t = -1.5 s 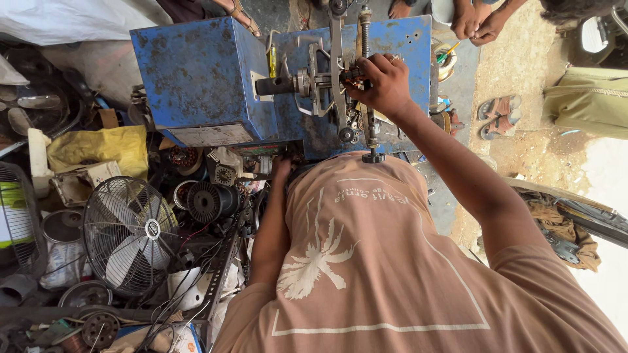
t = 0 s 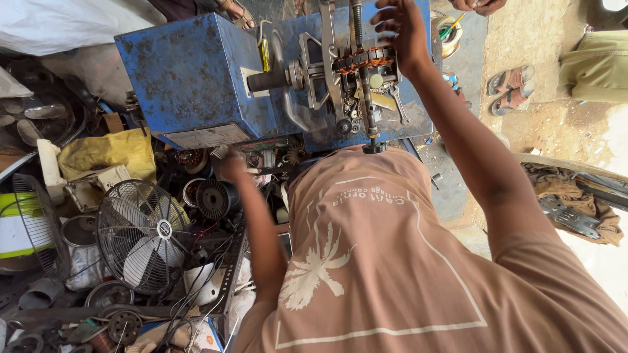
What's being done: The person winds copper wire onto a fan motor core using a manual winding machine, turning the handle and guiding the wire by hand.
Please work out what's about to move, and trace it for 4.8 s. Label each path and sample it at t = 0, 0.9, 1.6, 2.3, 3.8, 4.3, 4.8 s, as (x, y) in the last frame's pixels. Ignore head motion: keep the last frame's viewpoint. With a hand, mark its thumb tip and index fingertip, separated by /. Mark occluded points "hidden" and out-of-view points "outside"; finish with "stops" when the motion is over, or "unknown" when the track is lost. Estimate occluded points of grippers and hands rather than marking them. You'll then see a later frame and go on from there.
left hand: (225, 144)/(223, 142) (147, 116)/(148, 113) (150, 116)/(153, 107) (149, 116)/(152, 105) (148, 115)/(155, 103) (149, 112)/(152, 104) (161, 116)/(158, 110)
right hand: (387, 14)/(374, 17) (358, 35)/(362, 34) (360, 32)/(359, 38) (360, 30)/(359, 36) (361, 26)/(361, 31) (362, 25)/(362, 32) (366, 23)/(367, 31)

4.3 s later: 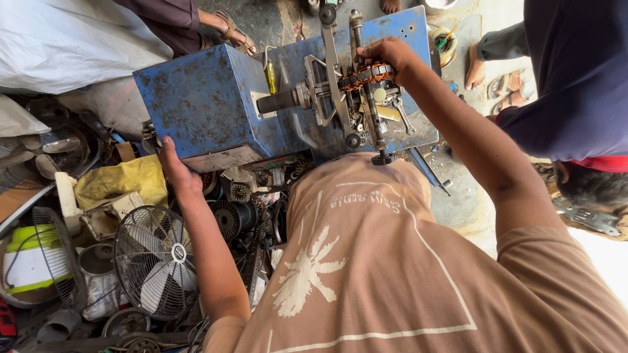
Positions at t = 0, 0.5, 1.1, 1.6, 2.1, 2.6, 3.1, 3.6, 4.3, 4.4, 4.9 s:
left hand: (165, 142)/(167, 134) (176, 144)/(172, 139) (174, 139)/(174, 133) (174, 143)/(177, 133) (174, 144)/(180, 137) (174, 143)/(178, 136) (174, 143)/(177, 138) (175, 143)/(178, 138) (173, 140)/(174, 133) (174, 140)/(174, 133) (174, 140)/(179, 134)
right hand: (360, 51)/(360, 56) (363, 48)/(365, 55) (365, 52)/(368, 59) (367, 54)/(368, 66) (368, 55)/(370, 62) (368, 54)/(372, 60) (368, 54)/(368, 61) (368, 53)/(371, 61) stops

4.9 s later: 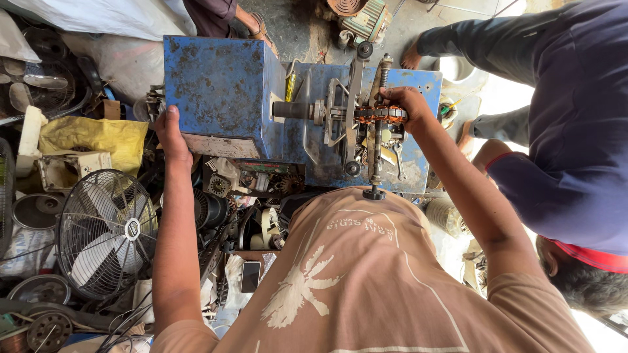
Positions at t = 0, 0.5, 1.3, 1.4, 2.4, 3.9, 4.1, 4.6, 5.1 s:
left hand: (172, 110)/(177, 106) (171, 109)/(175, 105) (170, 111)/(169, 108) (170, 110)/(167, 109) (168, 113)/(165, 113) (168, 112)/(173, 115) (171, 114)/(169, 116) (170, 112)/(176, 110) (169, 112)/(177, 111)

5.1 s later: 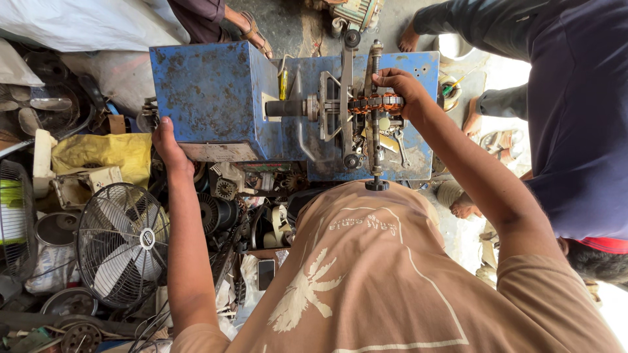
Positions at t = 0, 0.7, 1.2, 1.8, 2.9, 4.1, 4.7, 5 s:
fan motor stator core with copper windings: (376, 103) (374, 109) (370, 110) (381, 102) (397, 101) stops
left hand: (164, 120)/(172, 117) (165, 119)/(172, 113) (168, 124)/(170, 122) (176, 125)/(161, 120) (385, 129)/(382, 126) (390, 127)/(387, 126) (393, 120)/(383, 125) (391, 117)/(384, 120)
right hand: (374, 75)/(375, 77) (370, 81)/(375, 80) (371, 82)/(374, 81) (364, 116)/(396, 88) (410, 105)/(415, 94) (410, 104)/(408, 102) (414, 96)/(399, 87) (414, 100)/(400, 86)

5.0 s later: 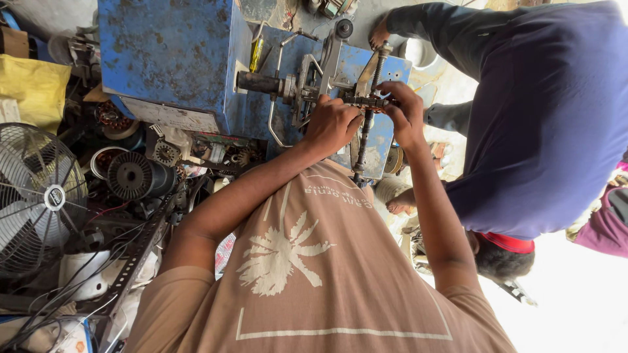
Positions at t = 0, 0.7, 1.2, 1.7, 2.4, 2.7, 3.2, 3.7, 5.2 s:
fan motor stator core with copper windings: (367, 101) (370, 101) (370, 102) (373, 97) (376, 100) (379, 102) (379, 102) (376, 95) (358, 91)
left hand: (363, 120)/(355, 121) (355, 125)/(351, 128) (357, 124)/(351, 127) (345, 121)/(341, 129) (369, 64)/(362, 65) (375, 50)/(370, 49) (378, 42)/(370, 43) (376, 30)/(369, 32) (365, 28)/(371, 26)
right hand: (389, 108)/(377, 90) (379, 107)/(374, 92) (372, 113)/(374, 92) (370, 121)/(369, 105) (347, 127)/(358, 103) (306, 143)/(309, 115) (343, 125)/(364, 118) (410, 97)/(400, 92) (359, 99)/(355, 89)

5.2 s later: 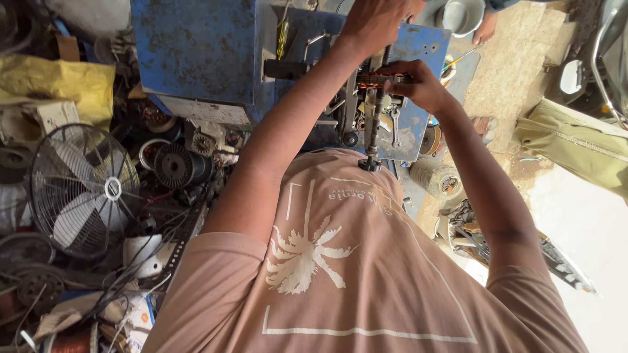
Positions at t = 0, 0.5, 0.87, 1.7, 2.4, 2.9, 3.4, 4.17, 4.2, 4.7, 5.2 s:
fan motor stator core with copper windings: (383, 79) (381, 89) (380, 90) (377, 93) (377, 94) (379, 93) (378, 94) (379, 92) (379, 91) (375, 94) (376, 96)
left hand: (390, 9)/(396, 6) (2, 31)/outside (100, 67)/(112, 57) (238, 149)/(229, 144) (274, 144)/(276, 146) (121, 109)/(121, 98) (135, 85)/(129, 72) (137, 80)/(145, 66) (137, 81)/(146, 66) (136, 84)/(149, 76) (130, 82)/(135, 77)
right hand: (384, 88)/(380, 77) (426, 38)/(405, 49) (412, 44)/(397, 54) (379, 63)/(382, 58) (377, 67)/(384, 59) stops

